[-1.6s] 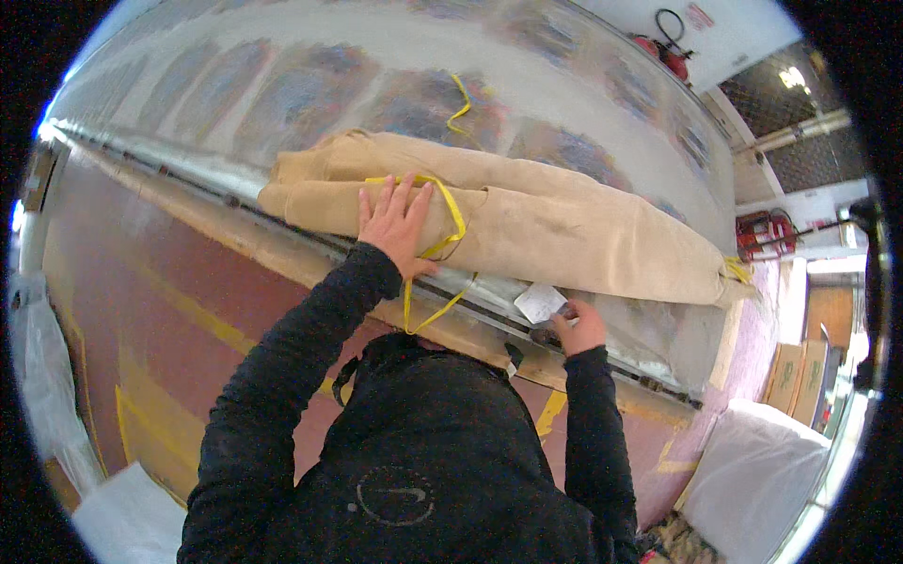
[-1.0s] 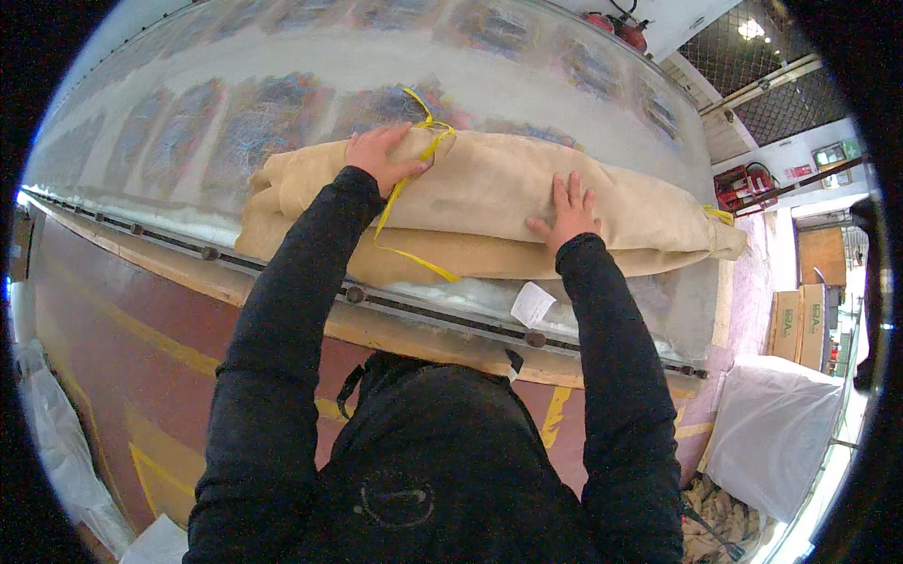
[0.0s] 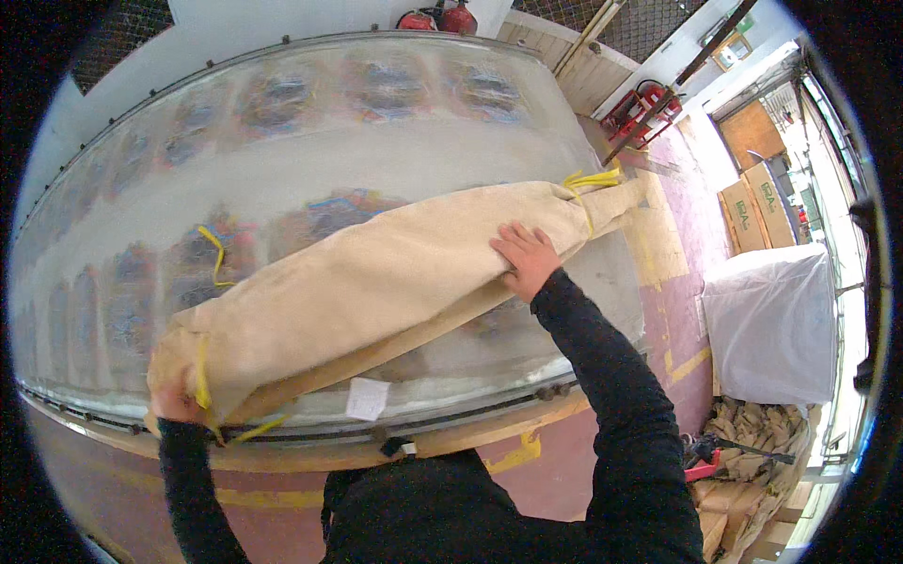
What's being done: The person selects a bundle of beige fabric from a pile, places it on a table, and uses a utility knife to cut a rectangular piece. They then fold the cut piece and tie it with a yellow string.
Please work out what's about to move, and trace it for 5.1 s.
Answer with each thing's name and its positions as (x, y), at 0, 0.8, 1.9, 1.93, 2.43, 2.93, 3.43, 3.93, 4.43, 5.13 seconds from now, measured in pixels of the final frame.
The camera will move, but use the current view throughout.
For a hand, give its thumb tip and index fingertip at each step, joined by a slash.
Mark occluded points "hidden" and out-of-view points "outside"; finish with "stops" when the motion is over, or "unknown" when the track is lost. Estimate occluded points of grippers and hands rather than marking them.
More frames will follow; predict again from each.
beige fabric bundle: (381, 289) (466, 249) hidden hidden (446, 273) (443, 270) (440, 267) (352, 313) (301, 289) (362, 255)
yellow string: (203, 378) (208, 409) stops
yellow string: (586, 183) (566, 194) (577, 229) (582, 235) (619, 225) (572, 229) (649, 232) (528, 117) stops
left hand: (195, 387)/(187, 365) (454, 278)/(441, 203) unknown
right hand: (504, 276)/(499, 245) (568, 202)/(568, 191) (585, 229)/(590, 230) (584, 236)/(588, 240) (695, 182)/(671, 179) (586, 248)/(589, 252) (774, 323)/(775, 316) (536, 277)/(522, 289) (455, 143)/(459, 145) (431, 220)/(443, 216)

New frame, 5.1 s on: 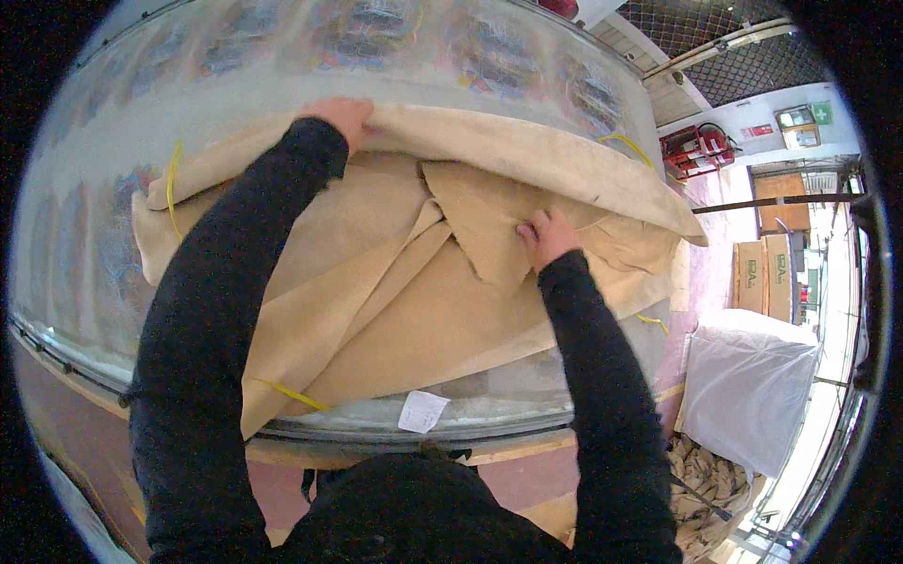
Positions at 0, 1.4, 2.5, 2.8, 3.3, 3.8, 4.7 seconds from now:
beige fabric bundle: (437, 247) (400, 251) (484, 339) (490, 408) (505, 407) (501, 365) (315, 330)
white paper slip: (422, 412) (422, 412) (598, 338) (624, 366) (622, 353) (503, 357) (124, 316)
left hand: (370, 131)/(355, 115) (307, 377)/(292, 329) (403, 457)/(417, 445) (439, 550)/(445, 544) (426, 543)/(424, 536) (429, 527)/(428, 516) (424, 507)/(426, 494)
right hand: (521, 229)/(531, 226) (544, 294)/(528, 266) (607, 347)/(622, 343) (607, 364)/(593, 364) (614, 357)/(625, 348) (608, 345)/(609, 338) (133, 320)/(131, 288)

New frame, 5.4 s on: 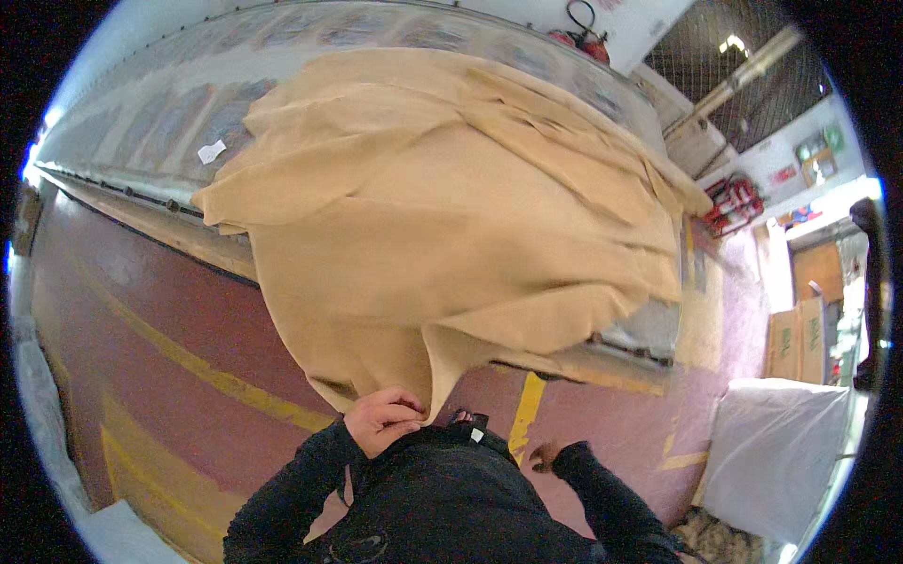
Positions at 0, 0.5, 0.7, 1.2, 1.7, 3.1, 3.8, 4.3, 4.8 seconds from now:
beige fabric bundle: (444, 211) (498, 275) (488, 272) (453, 278) (449, 278) (459, 290) (446, 278) (431, 276) (441, 262)
utility knife: hidden hidden hidden hidden (494, 501) (574, 465) (565, 258) (455, 297) (477, 258)
left hand: (418, 427)/(418, 422) (434, 503)/(400, 496) (419, 501)/(397, 491) (396, 495)/(383, 491) (389, 489)/(383, 479) (414, 462)/(402, 435) (411, 489)/(391, 464) (362, 503)/(359, 488) (365, 511)/(357, 493)
right hand: (537, 467)/(536, 462) (489, 479)/(491, 469) (496, 462)/(498, 459) (493, 474)/(494, 474) (495, 503)/(497, 497) (552, 472)/(576, 471) (604, 212)/(570, 220) (464, 269)/(442, 287) (482, 244)/(468, 243)

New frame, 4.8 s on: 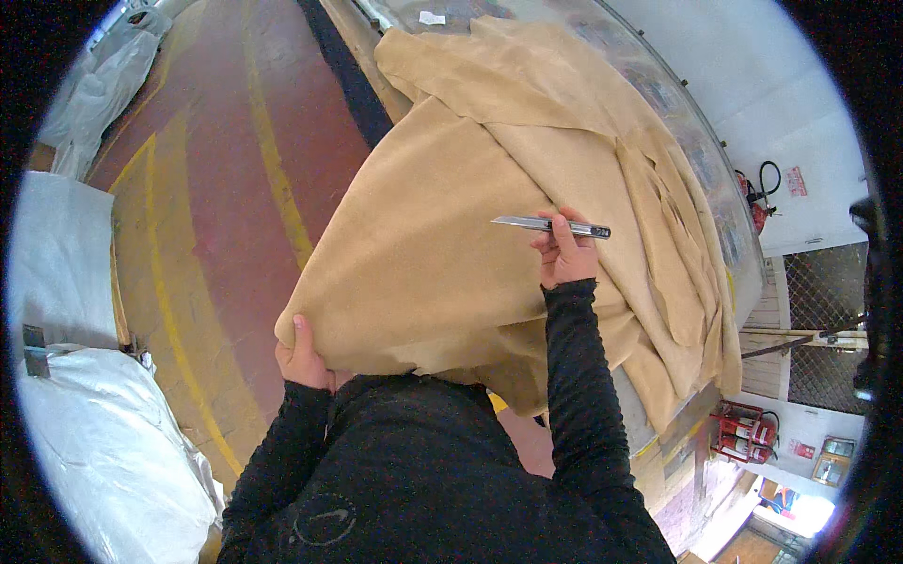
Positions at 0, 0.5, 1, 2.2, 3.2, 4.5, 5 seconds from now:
beige fabric bundle: (529, 204) (525, 197) (525, 198) (520, 202) (542, 219) (554, 203) (536, 198)
utility knife: (555, 226) (567, 209) (540, 201) (499, 231) (565, 321) (603, 225) (546, 159)
left hand: (298, 314)/(306, 303) (290, 307)/(305, 296) (290, 313)/(304, 304) (287, 324)/(304, 309) (275, 321)/(288, 306) (449, 260)/(444, 265) (460, 245)/(453, 251)
right hand: (566, 218)/(557, 211) (572, 201)/(567, 198) (527, 197)/(517, 190) (477, 233)/(470, 226) (545, 323)/(538, 314) (586, 213)/(583, 199) (531, 161)/(524, 157)

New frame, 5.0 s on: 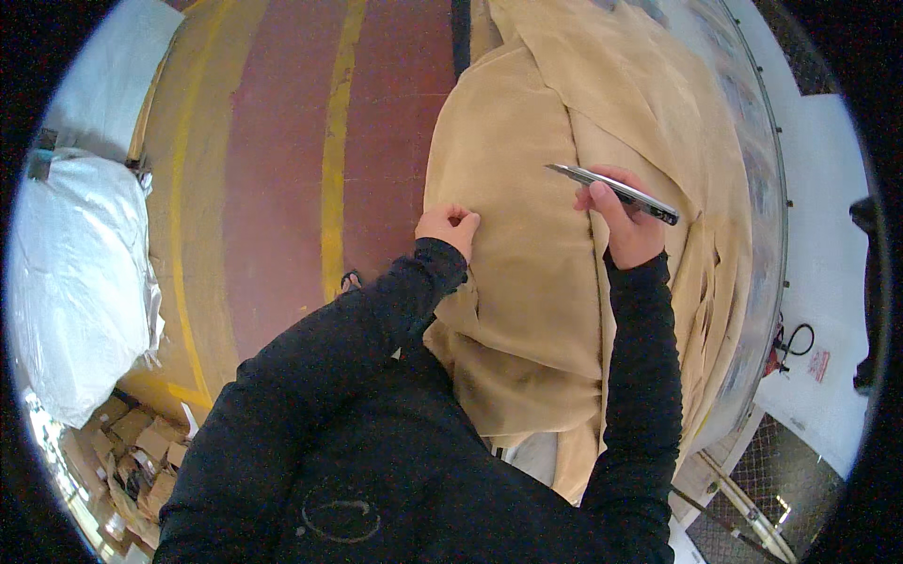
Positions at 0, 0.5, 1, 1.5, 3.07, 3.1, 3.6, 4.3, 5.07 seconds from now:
beige fabric bundle: (581, 219) (587, 209) (583, 216) (566, 225) (597, 253) (598, 254) (608, 246) (617, 232) (608, 248)
utility knife: (617, 192) (596, 174) (549, 164) (505, 162) (579, 174) (579, 174) (592, 164) (682, 254) (647, 296)
left hand: (472, 220)/(462, 221) (473, 200)/(464, 205) (472, 208)/(463, 215) (477, 218)/(461, 225) (462, 226)/(453, 226) (460, 227)/(452, 227) (465, 212)/(462, 215) (555, 282)/(545, 279) (497, 150)/(513, 173)
right hand: (597, 184)/(592, 173) (585, 170)/(574, 156) (526, 178)/(519, 162) (485, 183)/(480, 174) (567, 188)/(559, 179) (568, 189)/(561, 180) (575, 180)/(571, 170) (675, 242)/(676, 226) (628, 289)/(648, 280)

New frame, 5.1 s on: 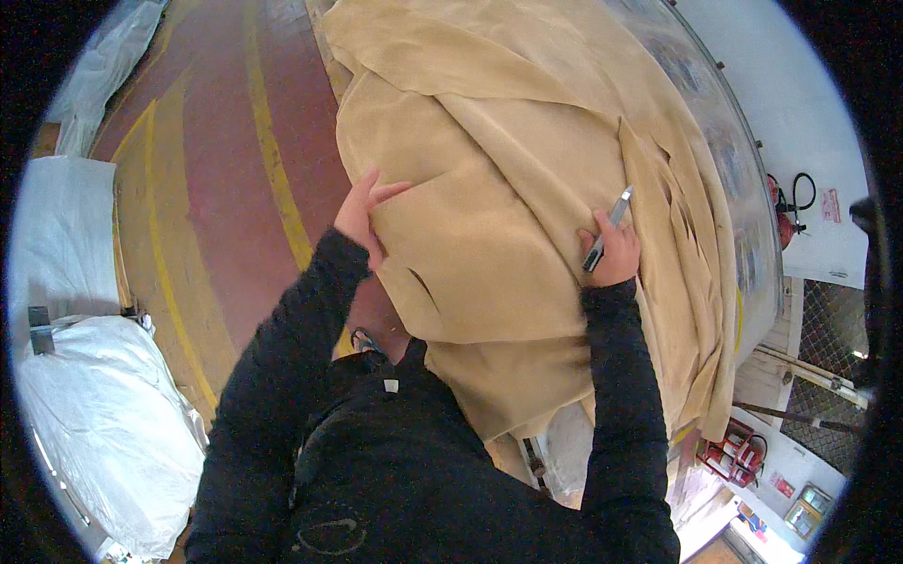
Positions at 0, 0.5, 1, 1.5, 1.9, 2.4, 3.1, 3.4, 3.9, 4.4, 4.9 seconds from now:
beige fabric bundle: (533, 204) (538, 214) (547, 227) (544, 246) (540, 258) (554, 229) (531, 201) (534, 207) (540, 213) (542, 221) (544, 235)
utility knife: (608, 230) (594, 190) (497, 381) (482, 408) (499, 434) (557, 410) (522, 129) (515, 129) (495, 134) (498, 140) (515, 154)
left hand: (383, 174)/(412, 184) (460, 166)/(443, 169) (448, 175)/(425, 182) (448, 173)/(435, 179) (459, 170)/(448, 173) (460, 180)/(443, 187) (445, 190)/(433, 190) (444, 192)/(429, 195) (441, 192)/(420, 200) (448, 192)/(428, 201) (451, 185)/(438, 195)
right hand: (586, 233)/(601, 214) (604, 181)/(580, 166) (493, 368)/(480, 350) (484, 403)/(478, 389) (498, 426)/(495, 416) (527, 406)/(533, 385) (486, 141)/(487, 142) (490, 148)/(484, 143) (480, 160)/(471, 151) (481, 164)/(475, 154) (490, 169)/(492, 164)

